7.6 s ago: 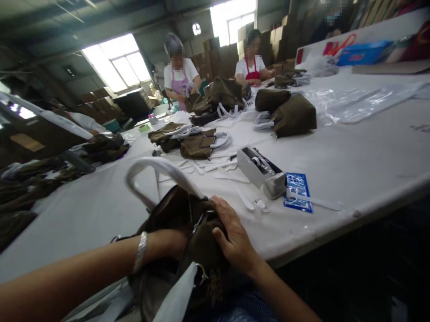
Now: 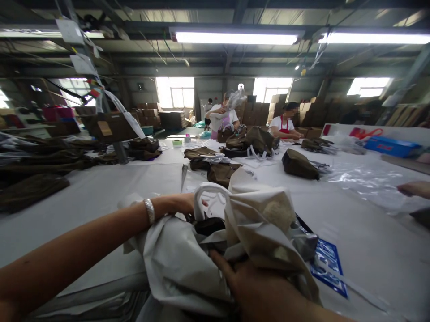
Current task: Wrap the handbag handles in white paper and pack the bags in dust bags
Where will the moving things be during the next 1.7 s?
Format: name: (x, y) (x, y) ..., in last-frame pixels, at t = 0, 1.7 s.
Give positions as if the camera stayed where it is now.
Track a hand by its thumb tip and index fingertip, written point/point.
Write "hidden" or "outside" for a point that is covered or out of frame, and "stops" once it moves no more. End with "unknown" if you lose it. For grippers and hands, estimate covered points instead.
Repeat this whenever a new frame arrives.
large white stuffing paper sheet: (225, 246) (224, 255)
right hand: (242, 283)/(212, 252) (255, 233)/(243, 224)

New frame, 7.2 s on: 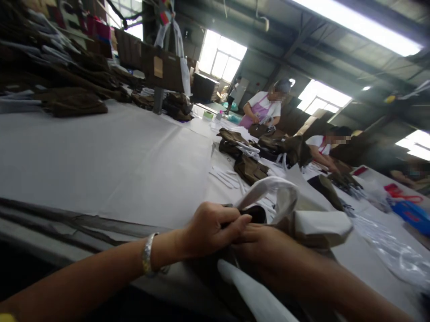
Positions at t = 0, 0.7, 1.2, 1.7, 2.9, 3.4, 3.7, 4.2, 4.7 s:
olive handbag with white-wrapped handles: (232, 268) (259, 274) (288, 305) (268, 285) (284, 260) (315, 286) (320, 304) (262, 279) (281, 283)
large white stuffing paper sheet: (312, 224) (350, 291) (313, 250) (303, 254) hidden hidden hidden hidden hidden
left hand: (249, 220)/(231, 235) (312, 314)/(346, 247) (288, 265)/(302, 241) (267, 263)/(278, 266) unknown
right hand: (261, 255)/(235, 255) outside/(340, 290) (335, 298)/(332, 272) (307, 300)/(302, 276) (294, 267)/(299, 257) (306, 283)/(321, 282) (331, 282)/(325, 271) (314, 269)/(305, 258) (335, 268)/(323, 253)

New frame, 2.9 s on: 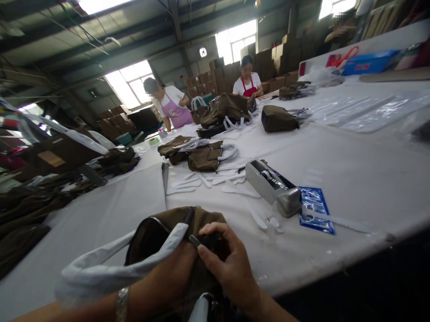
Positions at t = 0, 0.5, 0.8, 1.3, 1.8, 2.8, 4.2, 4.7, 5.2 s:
olive handbag with white-wrapped handles: (176, 259) (201, 265) (200, 284) (179, 288) (187, 282) (186, 263) (173, 287) (154, 274) (106, 321)
right hand: (199, 251)/(203, 236) (198, 266)/(192, 263) (226, 240)/(227, 229) (217, 237)/(218, 227) (238, 215)/(235, 205) (244, 199)/(244, 191) (139, 301)/(128, 255) (232, 196)/(233, 197) (237, 201)/(240, 202)

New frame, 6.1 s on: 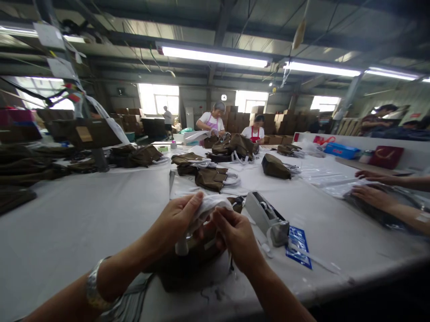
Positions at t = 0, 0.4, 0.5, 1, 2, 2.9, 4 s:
olive handbag with white-wrapped handles: (191, 258) (185, 260) (183, 262) (181, 264) (190, 265) (194, 264) (202, 226)
small white paper strip: (218, 210) (210, 204) (210, 206) (212, 201) (213, 198) (219, 198) (209, 178)
left hand: (208, 193)/(208, 216) (203, 198)/(205, 207) (204, 195)/(207, 200) (207, 194)/(211, 189) (203, 207)/(214, 198) (220, 195)/(217, 168) (207, 187)/(205, 176)
right hand: (212, 212)/(207, 221) (208, 206)/(206, 221) (205, 215)/(204, 223) (220, 227)/(223, 211) (208, 205)/(207, 217) (223, 199)/(222, 190) (235, 233)/(231, 222)

